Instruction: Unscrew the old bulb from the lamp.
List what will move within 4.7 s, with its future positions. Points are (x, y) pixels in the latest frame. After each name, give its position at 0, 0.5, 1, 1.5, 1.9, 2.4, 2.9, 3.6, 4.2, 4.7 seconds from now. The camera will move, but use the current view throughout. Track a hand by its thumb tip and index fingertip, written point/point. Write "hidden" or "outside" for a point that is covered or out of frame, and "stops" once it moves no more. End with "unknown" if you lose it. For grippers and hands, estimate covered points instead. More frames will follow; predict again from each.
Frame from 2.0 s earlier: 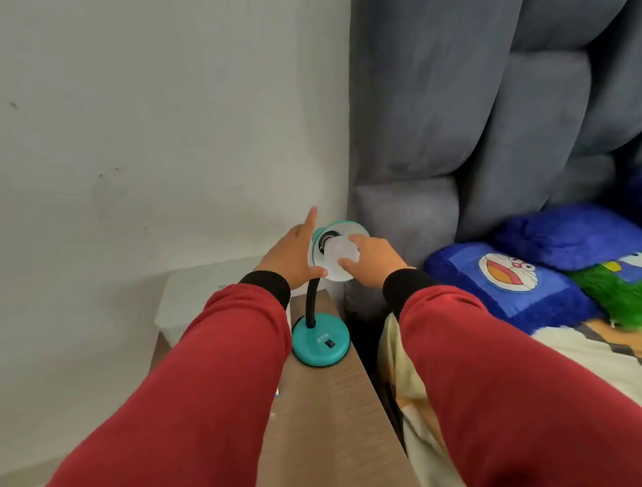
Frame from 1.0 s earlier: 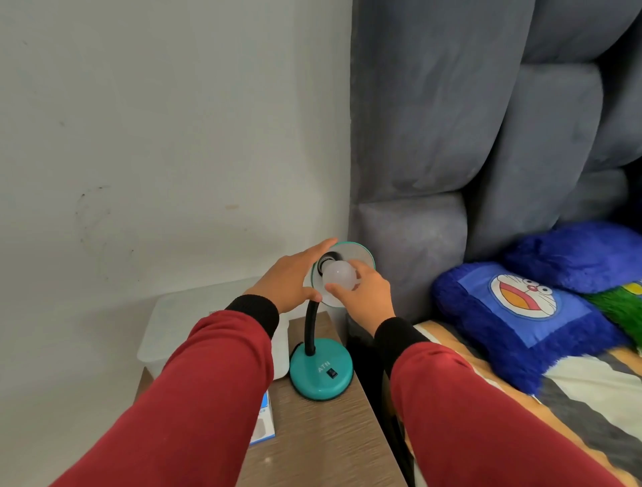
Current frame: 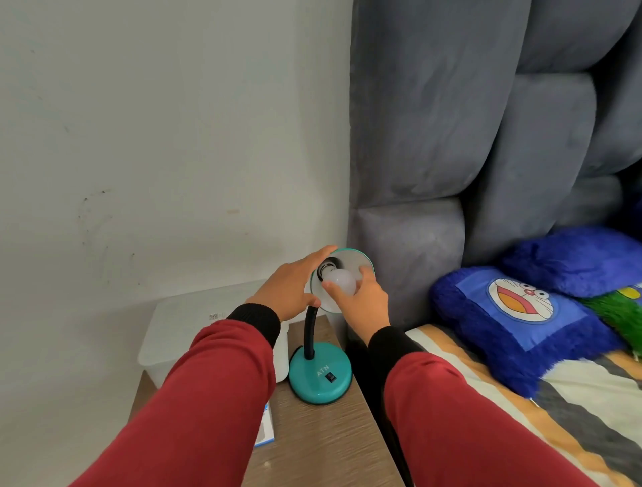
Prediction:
right hand: (326, 281)/(355, 264) (327, 286)/(350, 267) (327, 287)/(351, 256) (329, 287)/(347, 261) (330, 286)/(347, 258) (328, 297)/(338, 259) (341, 300)/(338, 262) (332, 287)/(352, 251) (333, 287)/(341, 255) (330, 292)/(348, 262)

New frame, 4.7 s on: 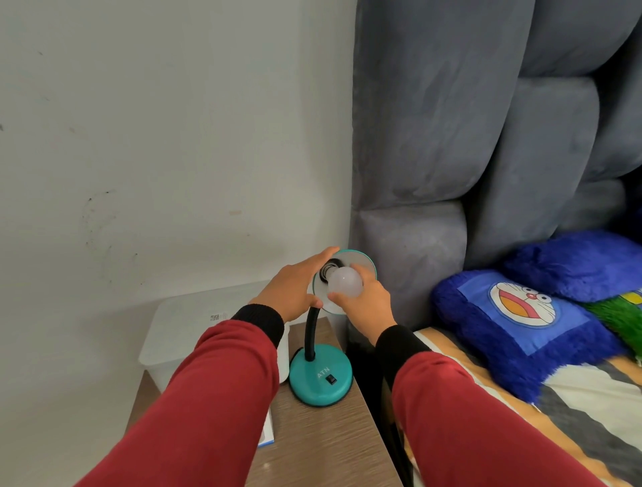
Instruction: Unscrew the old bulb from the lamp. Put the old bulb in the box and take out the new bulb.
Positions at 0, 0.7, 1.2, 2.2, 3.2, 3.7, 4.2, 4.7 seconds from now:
white light bulb: (344, 281) (348, 283) (348, 289) (296, 390) (288, 421) (284, 430) (283, 437) (283, 437)
blue and white bulb carton: (268, 431) (268, 431) (268, 431) (268, 431) (248, 413) stops
left hand: (322, 302)/(336, 244) (323, 303)/(336, 241) (288, 317)/(271, 300) (244, 440)/(229, 396) (226, 415)/(240, 380) (235, 415)/(242, 389) (239, 419)/(241, 393) (240, 419)/(234, 378)
right hand: (331, 293)/(349, 264) (334, 292)/(352, 266) (334, 301)/(354, 275) (281, 405)/(300, 365) (271, 440)/(291, 405) (270, 429)/(288, 392) (257, 410)/(264, 380) (260, 407)/(267, 384)

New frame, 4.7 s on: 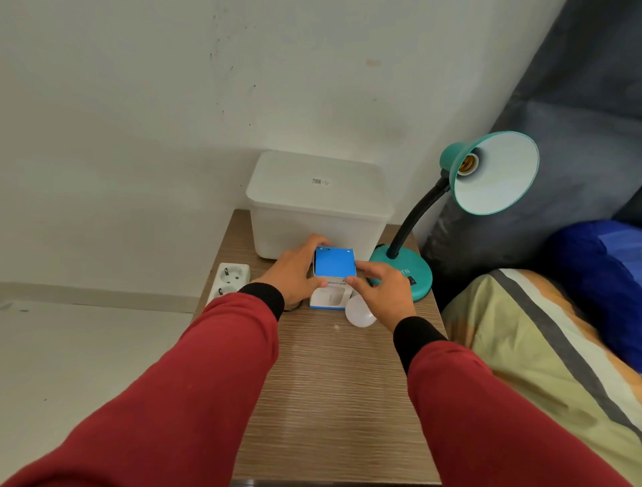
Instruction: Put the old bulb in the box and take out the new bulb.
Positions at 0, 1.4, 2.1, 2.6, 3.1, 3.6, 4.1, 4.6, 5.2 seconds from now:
white light bulb: hidden hidden hidden (335, 266) (335, 266) (334, 262) (333, 261) (363, 246) (398, 234)
left hand: (327, 280)/(328, 243) (310, 262)/(320, 237) (314, 261)/(315, 240) (319, 248)/(318, 241) (326, 264)/(330, 228) (332, 278)/(329, 229) (331, 276)/(327, 229) (331, 273)/(327, 228) (335, 274)/(333, 205)
right hand: (348, 277)/(355, 260) (348, 276)/(357, 258) (347, 276)/(355, 260) (345, 273)/(355, 253) (346, 276)/(357, 229) (327, 269)/(335, 246) (325, 274)/(333, 249) (356, 248)/(359, 223) (400, 212)/(403, 221)

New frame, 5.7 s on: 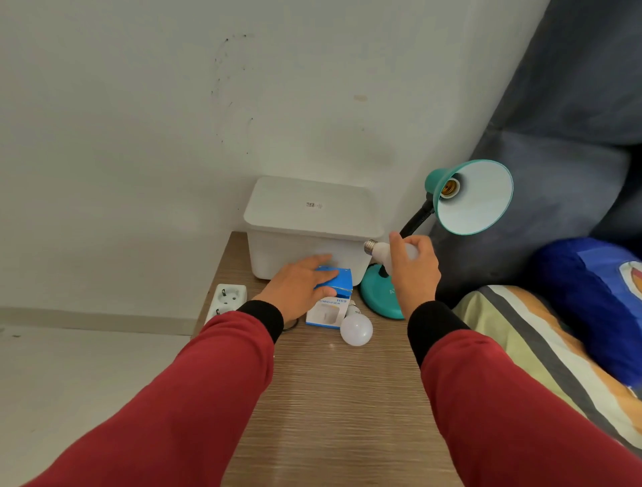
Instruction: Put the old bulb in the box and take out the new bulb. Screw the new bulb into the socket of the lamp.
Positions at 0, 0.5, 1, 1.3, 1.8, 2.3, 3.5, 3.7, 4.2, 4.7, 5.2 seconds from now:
white light bulb: (389, 253) (386, 255) (406, 235) (479, 201) (520, 201) (493, 196) (479, 192) (489, 190) (481, 193) (479, 194) (473, 193)
left hand: (334, 287)/(337, 264) (326, 294)/(338, 272) (336, 283)/(340, 241) (417, 214)/(420, 152) (448, 219)/(483, 140) (448, 216)/(498, 150) (447, 218)/(496, 154) (445, 216)/(495, 153) (442, 216)/(491, 155) stops
right hand: (394, 231)/(398, 241) (389, 235)/(393, 243) (410, 213)/(410, 223) (488, 179)/(479, 187) (529, 181)/(515, 195) (472, 201)/(490, 186) (461, 187)/(480, 197) (470, 181)/(491, 172) (463, 186)/(482, 177) (449, 201)/(481, 180) (456, 188)/(472, 195)

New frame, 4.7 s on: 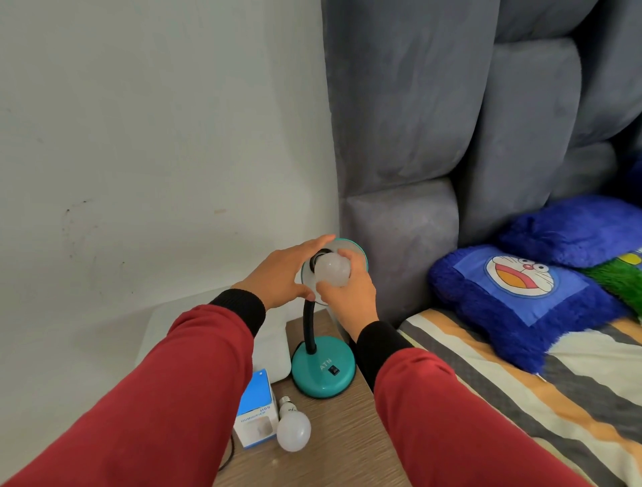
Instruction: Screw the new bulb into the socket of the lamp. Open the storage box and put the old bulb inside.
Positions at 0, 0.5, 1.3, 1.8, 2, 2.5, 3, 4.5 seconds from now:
left hand: (317, 296)/(332, 232) (316, 296)/(331, 233) (317, 296)/(332, 232) (317, 296)/(332, 232) (317, 295)/(332, 232) (317, 296)/(332, 232) (318, 295)/(333, 231) (138, 391)/(112, 366)
right hand: (316, 279)/(337, 250) (316, 267)/(340, 262) (332, 260)/(339, 268) (319, 272)/(343, 254) (317, 267)/(348, 254) (316, 270)/(342, 257) (317, 275)/(349, 256) (253, 355)/(259, 322)

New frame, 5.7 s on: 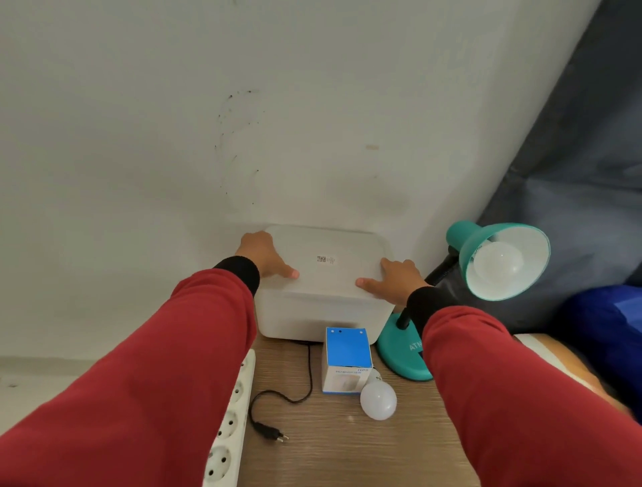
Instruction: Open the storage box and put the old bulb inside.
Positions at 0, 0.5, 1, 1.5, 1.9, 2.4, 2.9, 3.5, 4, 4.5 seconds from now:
white storage box lid: (325, 261) (325, 260) (326, 261) (326, 261) (326, 261) (328, 254) (326, 279) outside outside outside
left hand: (300, 273)/(269, 243) (300, 274)/(267, 248) (299, 277)/(264, 241) (296, 275)/(274, 254) (297, 276)/(268, 241) (296, 272)/(270, 238) (286, 301)/(255, 256) outside/(269, 470) outside outside/(280, 455)
right hand: (354, 279)/(382, 272) (356, 276)/(381, 265) (355, 278)/(390, 257) (357, 263)/(395, 256) (357, 264)/(383, 248) (360, 254)/(385, 237) (366, 280)/(398, 255) outside/(452, 466) outside outside/(431, 460)

